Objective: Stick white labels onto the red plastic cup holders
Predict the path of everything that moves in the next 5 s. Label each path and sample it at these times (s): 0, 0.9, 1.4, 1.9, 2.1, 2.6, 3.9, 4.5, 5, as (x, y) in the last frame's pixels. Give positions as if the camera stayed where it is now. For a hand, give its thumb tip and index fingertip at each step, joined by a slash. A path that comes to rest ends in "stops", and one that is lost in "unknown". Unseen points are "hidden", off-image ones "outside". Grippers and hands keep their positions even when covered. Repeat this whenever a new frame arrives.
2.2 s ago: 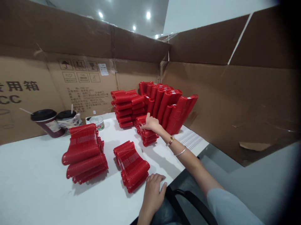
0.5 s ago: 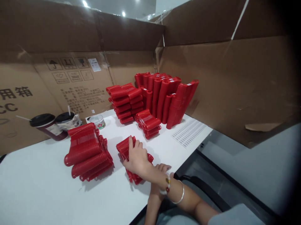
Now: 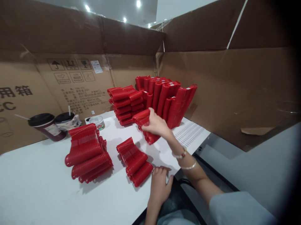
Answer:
bundle of red plastic cup holders: (147, 125) (144, 115) (145, 118) stops
bundle of red plastic cup holders: (132, 156) (132, 156) (130, 156) (129, 153) (133, 138) (145, 116) (145, 121) stops
bundle of red plastic cup holders: (140, 173) (140, 173) (140, 173) (140, 173) (140, 173) (140, 173) (130, 161) (145, 109) (143, 110)
left hand: (171, 175)/(172, 171) (170, 175)/(172, 172) (169, 178)/(167, 164) unknown
right hand: (142, 128)/(149, 108) (138, 115)/(146, 103) (119, 165)/(126, 140) (123, 159)/(130, 134) (131, 144)/(137, 119) (144, 118)/(148, 101) (131, 162)/(135, 138) (141, 109)/(147, 94) (137, 110)/(145, 94)

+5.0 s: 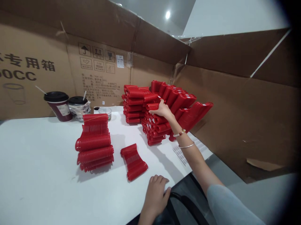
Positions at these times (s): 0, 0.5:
right hand: (151, 112)/(162, 99) (124, 169)/(132, 146)

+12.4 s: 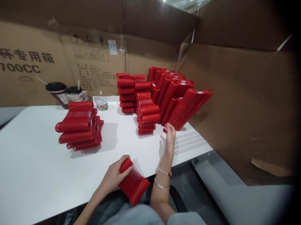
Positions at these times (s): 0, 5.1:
bundle of red plastic cup holders: (134, 181) (106, 112)
stack of red cup holder bundles: (80, 126) (107, 125)
left hand: (130, 165)/(130, 159) (98, 112)/(104, 116)
right hand: (168, 125)/(167, 123) (113, 140)/(118, 138)

